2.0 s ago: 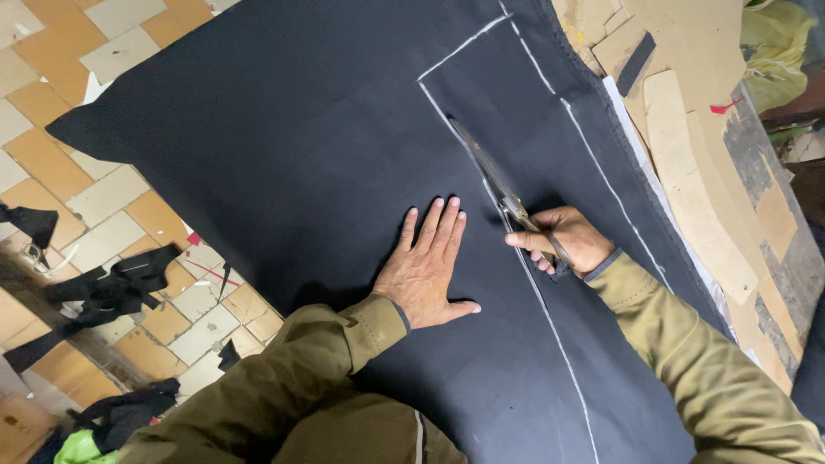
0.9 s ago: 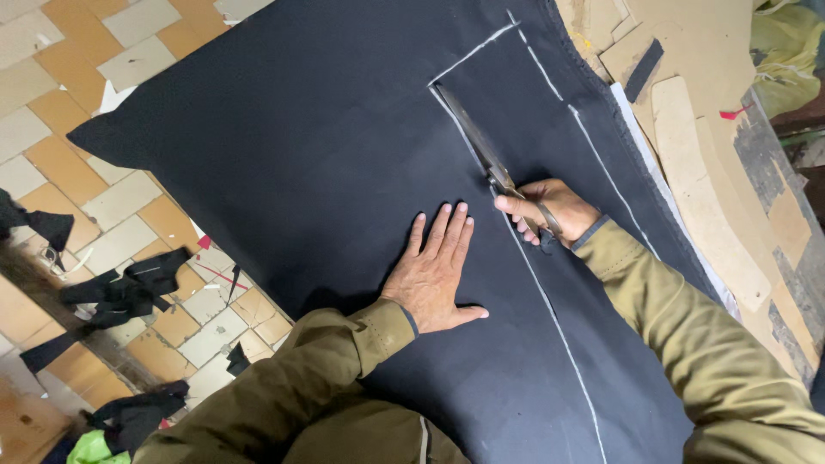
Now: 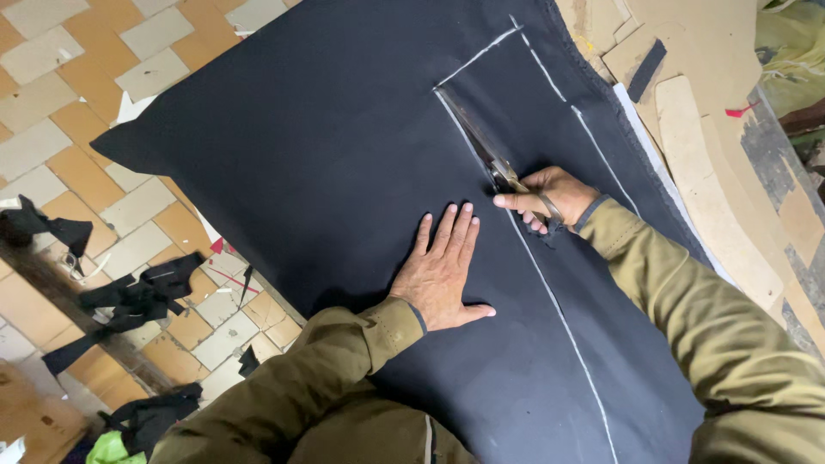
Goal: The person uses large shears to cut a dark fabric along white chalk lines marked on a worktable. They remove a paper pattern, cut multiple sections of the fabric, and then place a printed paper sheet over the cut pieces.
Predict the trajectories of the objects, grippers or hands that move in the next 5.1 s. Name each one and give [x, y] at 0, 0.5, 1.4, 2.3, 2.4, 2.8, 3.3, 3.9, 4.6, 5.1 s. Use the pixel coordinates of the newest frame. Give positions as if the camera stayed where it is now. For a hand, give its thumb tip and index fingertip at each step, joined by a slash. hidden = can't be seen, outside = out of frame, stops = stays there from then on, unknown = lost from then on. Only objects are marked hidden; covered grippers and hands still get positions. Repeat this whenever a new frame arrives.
large tailor's shears with brass handles: [503, 171] [505, 243] outside outside stops
left hand: [492, 309]/[469, 219] [501, 331]/[486, 242] outside outside outside outside outside outside outside outside
right hand: [499, 202]/[513, 210] [503, 294]/[531, 297] outside outside outside outside outside outside outside outside

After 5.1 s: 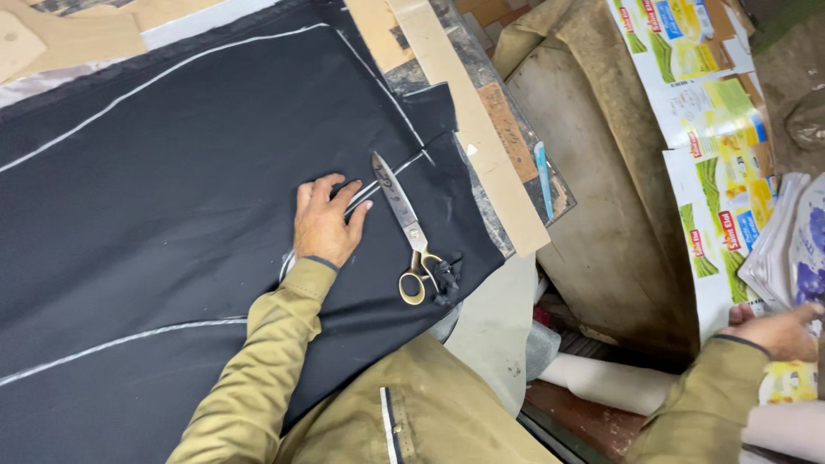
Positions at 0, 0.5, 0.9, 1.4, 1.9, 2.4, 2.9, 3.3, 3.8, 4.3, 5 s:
large tailor's shears with brass handles: [415, 237] [422, 233] [470, 249] [502, 237] [498, 233] [488, 210] [464, 178] [462, 173] [460, 177] [462, 181] [446, 149]
white notebook with purple flower cover: [795, 245] [781, 256] stops
left hand: [367, 204]/[359, 182] [360, 196]/[357, 181] [386, 171]/[378, 150] [400, 160]/[401, 159] [405, 166]/[400, 165] [403, 153]/[399, 153] [418, 146]/[414, 131] [420, 150]/[420, 139] [420, 152]/[418, 139] [416, 151]/[412, 136] [410, 141]/[407, 130]
right hand: [811, 296]/[795, 306] [432, 267]/[443, 234] [494, 280]/[504, 279] [532, 246]/[522, 267] [528, 234]/[514, 250] [513, 213]/[504, 237] [478, 192]/[481, 210] [468, 186]/[473, 197] [465, 189]/[475, 206] [459, 202]/[473, 210] [440, 162]/[454, 175]

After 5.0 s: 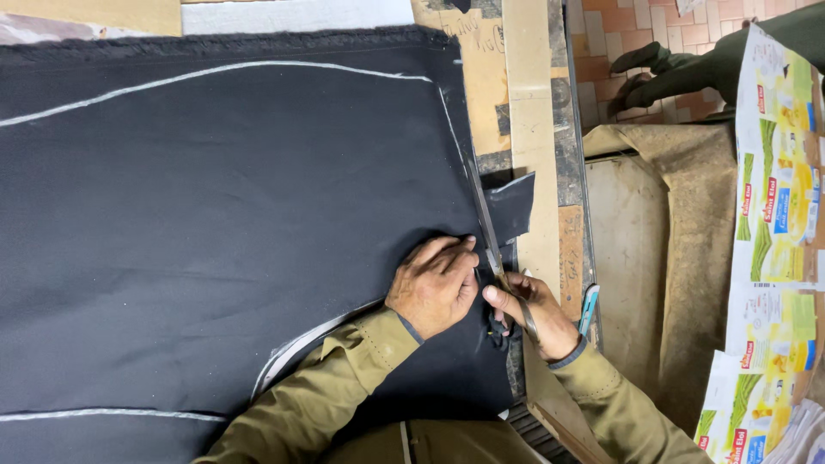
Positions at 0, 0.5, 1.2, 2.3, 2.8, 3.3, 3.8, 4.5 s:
large tailor's shears with brass handles: [495, 262] [494, 264] [485, 216] [475, 169] [475, 173] [479, 170] [526, 121] [546, 125]
left hand: [469, 271]/[470, 258] [462, 264]/[458, 248] [459, 269]/[455, 253] [458, 267]/[453, 245] [457, 267]/[451, 248] [465, 233]/[446, 214] [450, 143]/[425, 120] [439, 131]/[423, 114]
right hand: [488, 291]/[494, 303] [481, 297]/[492, 308] [481, 240]/[484, 255] [475, 189]/[477, 216] [466, 199]/[474, 220] [482, 194]/[491, 211] [560, 155]/[564, 156] [579, 148]/[572, 144]

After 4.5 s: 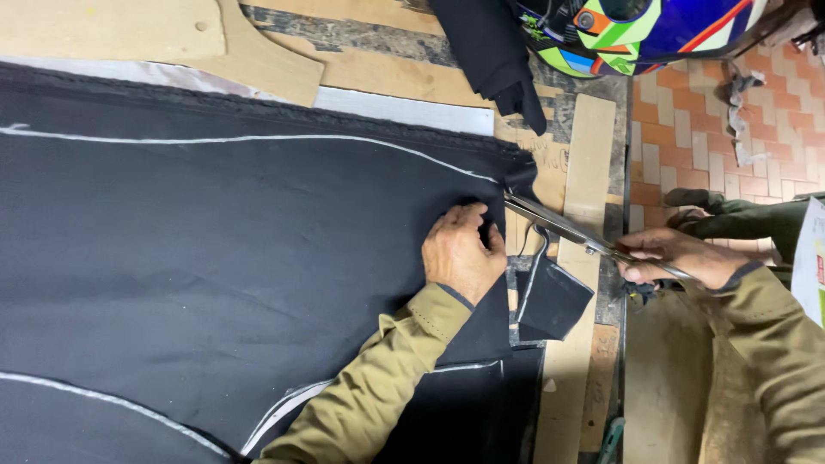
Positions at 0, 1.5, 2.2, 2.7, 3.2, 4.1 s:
large tailor's shears with brass handles: [596, 245] [567, 212] [571, 210] [573, 209] [547, 200] [540, 192]
left hand: [497, 230]/[486, 212] [515, 233]/[494, 224] [515, 239]/[495, 220] [505, 241]/[494, 220] [516, 234]/[501, 225] [508, 241]/[502, 228]
right hand: [626, 275]/[619, 268] [589, 244]/[592, 236] [589, 243]/[605, 241] [586, 243]/[609, 245] [561, 238]/[565, 230] [549, 230]/[567, 223]

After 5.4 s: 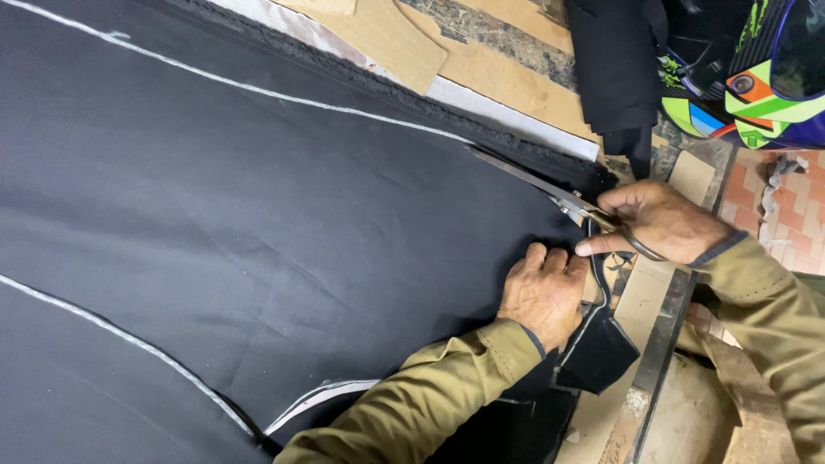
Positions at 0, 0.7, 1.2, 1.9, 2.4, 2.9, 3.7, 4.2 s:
large tailor's shears with brass handles: [576, 204] [561, 187] [558, 169] [531, 151] [519, 146] [484, 137] [443, 123] [446, 128]
left hand: [572, 302]/[576, 266] [571, 297]/[573, 274] [573, 293]/[575, 273] stops
right hand: [579, 251]/[609, 245] [567, 234]/[592, 219] [572, 216]/[606, 205] [542, 203]/[570, 183] [535, 192]/[558, 177] [504, 190]/[537, 168] [465, 174]/[502, 153] [464, 170]/[497, 160]

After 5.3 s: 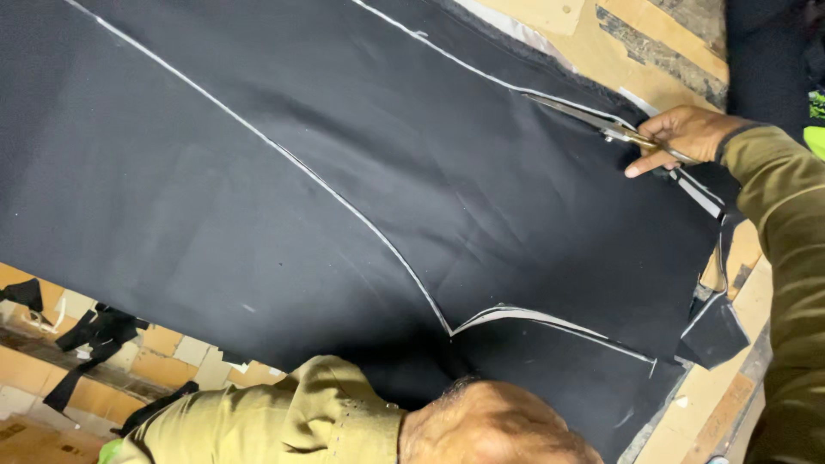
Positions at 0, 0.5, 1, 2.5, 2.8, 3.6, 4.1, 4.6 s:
large tailor's shears with brass handles: [616, 130] [618, 140] [597, 125] [571, 118] [562, 120] [534, 99] [507, 82] [479, 62]
left hand: outside [549, 286]/[548, 263] [495, 224]/[497, 144] [491, 219]/[494, 142] [490, 218]/[493, 140] [487, 215]/[490, 138] stops
right hand: [627, 174]/[653, 163] [627, 180]/[650, 169] [609, 167]/[636, 155] [576, 154]/[610, 148] [567, 156]/[593, 149] [535, 135]/[562, 130] [512, 121]/[543, 117] [487, 99]/[515, 100]

